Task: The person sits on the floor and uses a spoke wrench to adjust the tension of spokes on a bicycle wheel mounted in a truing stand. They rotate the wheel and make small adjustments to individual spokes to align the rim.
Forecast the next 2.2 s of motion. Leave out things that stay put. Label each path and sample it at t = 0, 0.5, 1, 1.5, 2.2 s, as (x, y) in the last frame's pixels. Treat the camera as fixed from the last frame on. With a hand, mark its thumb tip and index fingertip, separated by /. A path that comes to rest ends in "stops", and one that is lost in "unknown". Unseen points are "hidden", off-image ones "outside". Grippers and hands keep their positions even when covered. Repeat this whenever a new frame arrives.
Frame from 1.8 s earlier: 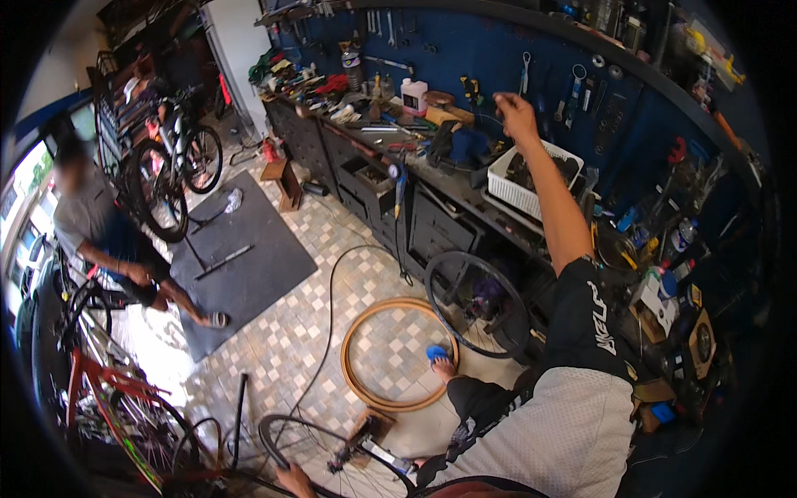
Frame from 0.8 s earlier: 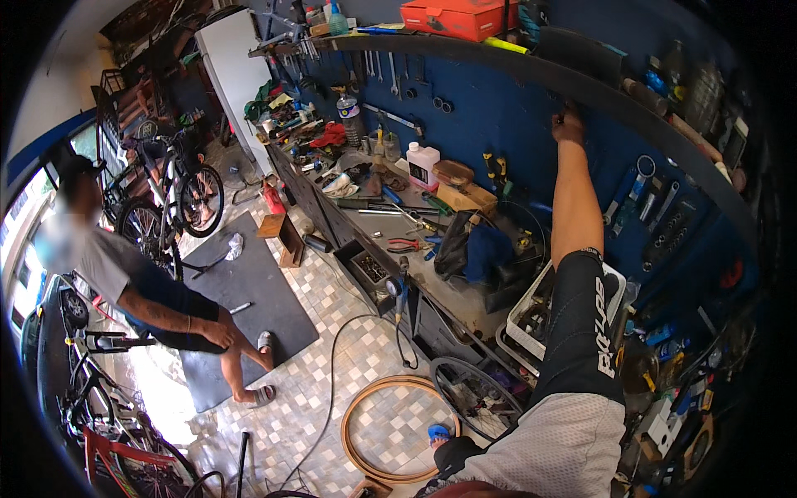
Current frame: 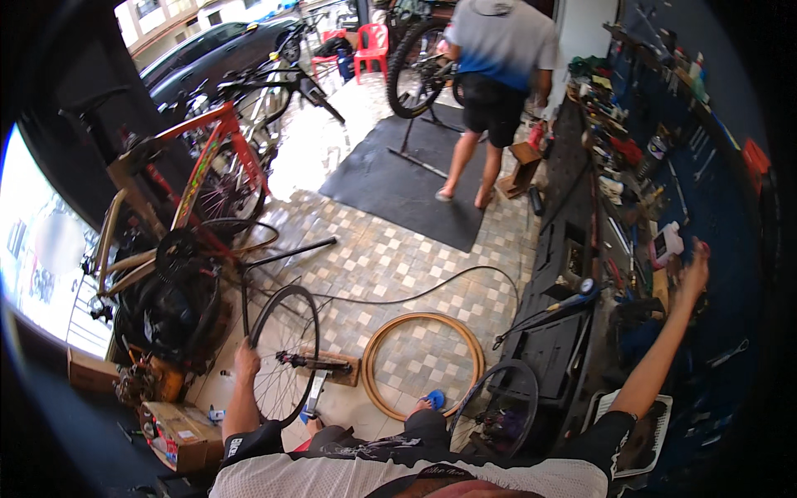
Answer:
black bicycle wheel with red and black hub: (284, 357) (274, 358) (275, 359) (273, 371) (287, 373)
small red spoke wrench: (704, 250) (360, 327) (330, 378) (343, 396) (420, 489)
left hand: (254, 350)/(251, 337) (281, 360)/(274, 341) (276, 393)/(273, 372) (269, 393)/(269, 374) (281, 403)/(280, 391)
right hand: (702, 246)/(697, 242) (358, 329)/(361, 333) (322, 377)/(330, 381) (336, 397)/(342, 397) (415, 493)/(424, 490)

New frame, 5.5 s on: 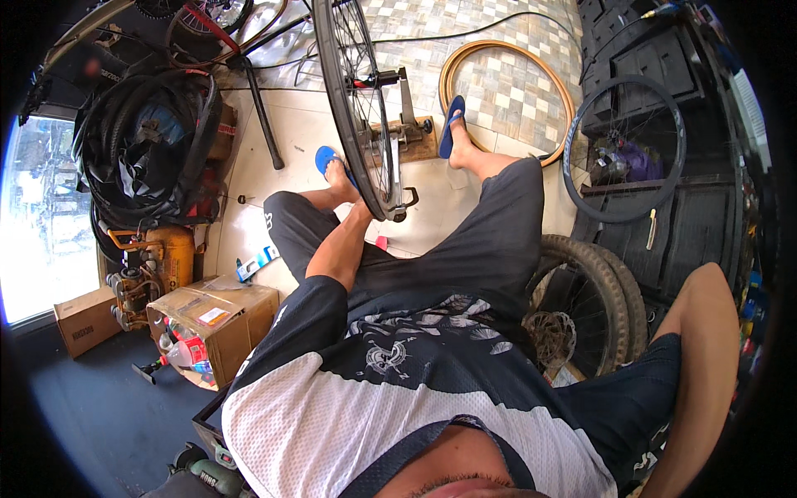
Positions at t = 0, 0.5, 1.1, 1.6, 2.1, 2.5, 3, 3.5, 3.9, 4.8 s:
black bicycle wheel with red and black hub: (356, 90) (357, 90) (366, 88) (360, 103) (345, 99) (352, 98) (347, 99) stops
small red spoke wrench: hidden hidden (672, 74) (432, 151) (425, 149) (437, 150) (424, 157) (429, 164) (428, 162) (404, 174)
left hand: (397, 193)/(388, 189) (383, 181)/(375, 173) (368, 141)/(375, 140) (374, 159)/(376, 148) (362, 142)/(367, 145) (351, 140)/(352, 139) (362, 167)/(359, 170) (364, 172)/(362, 173) (364, 166)/(367, 159) (346, 132)/(351, 131)

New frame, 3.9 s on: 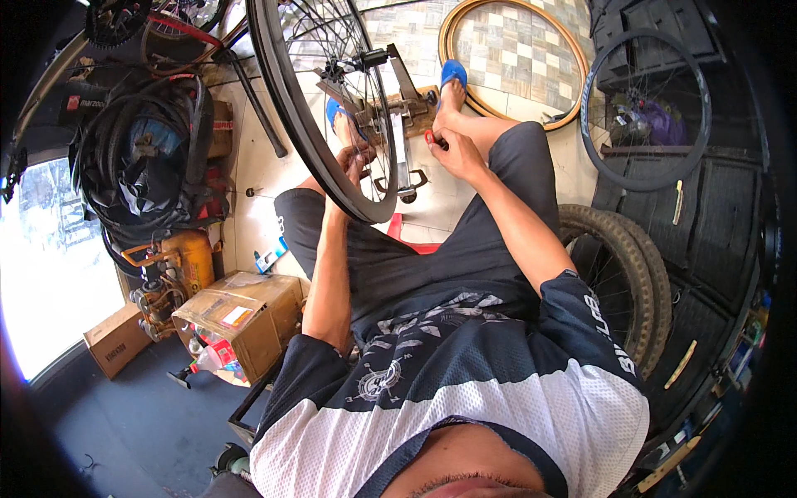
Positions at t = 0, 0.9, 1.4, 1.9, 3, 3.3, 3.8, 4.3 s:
small red spoke wrench: (432, 138) (406, 155) (398, 171) (398, 170) (394, 172) (396, 168) (394, 172) (393, 174)
left hand: (360, 153)/(364, 144) (333, 123)/(341, 118) (388, 161)/(387, 159) (390, 159)/(384, 161) (390, 160)/(388, 161) (389, 161)/(384, 161) (390, 168)/(382, 175) (395, 174)/(384, 176)
right hand: (430, 145)/(435, 141) (407, 163)/(413, 161) (395, 180)/(396, 182) (388, 181)/(394, 171) (395, 176)/(397, 166) (398, 172)/(400, 164) (386, 184)/(392, 161) (387, 186)/(396, 154)

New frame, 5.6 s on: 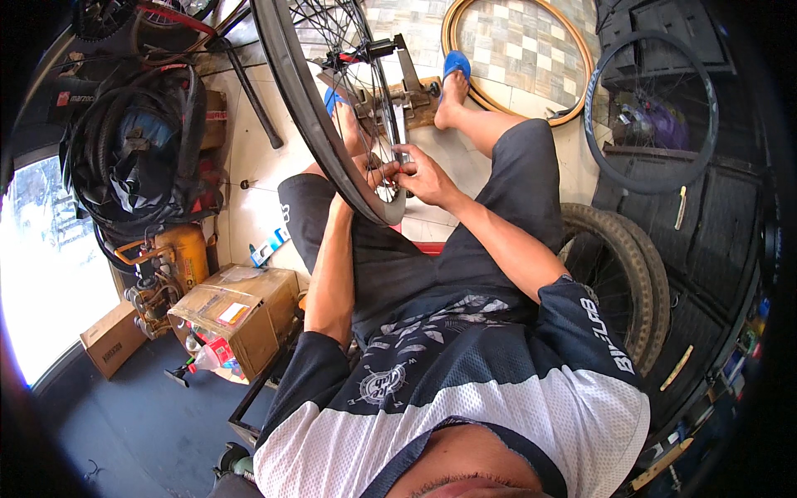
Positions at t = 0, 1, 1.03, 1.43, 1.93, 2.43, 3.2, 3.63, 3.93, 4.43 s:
right hand: (394, 180)/(399, 150) (405, 169)/(405, 169) (403, 172)/(403, 172) (395, 173)/(393, 171) (399, 172)/(394, 166) (402, 170)/(398, 164) (398, 171)/(397, 160) (399, 169)/(396, 162) (393, 179)/(402, 166) (398, 174)/(400, 165)

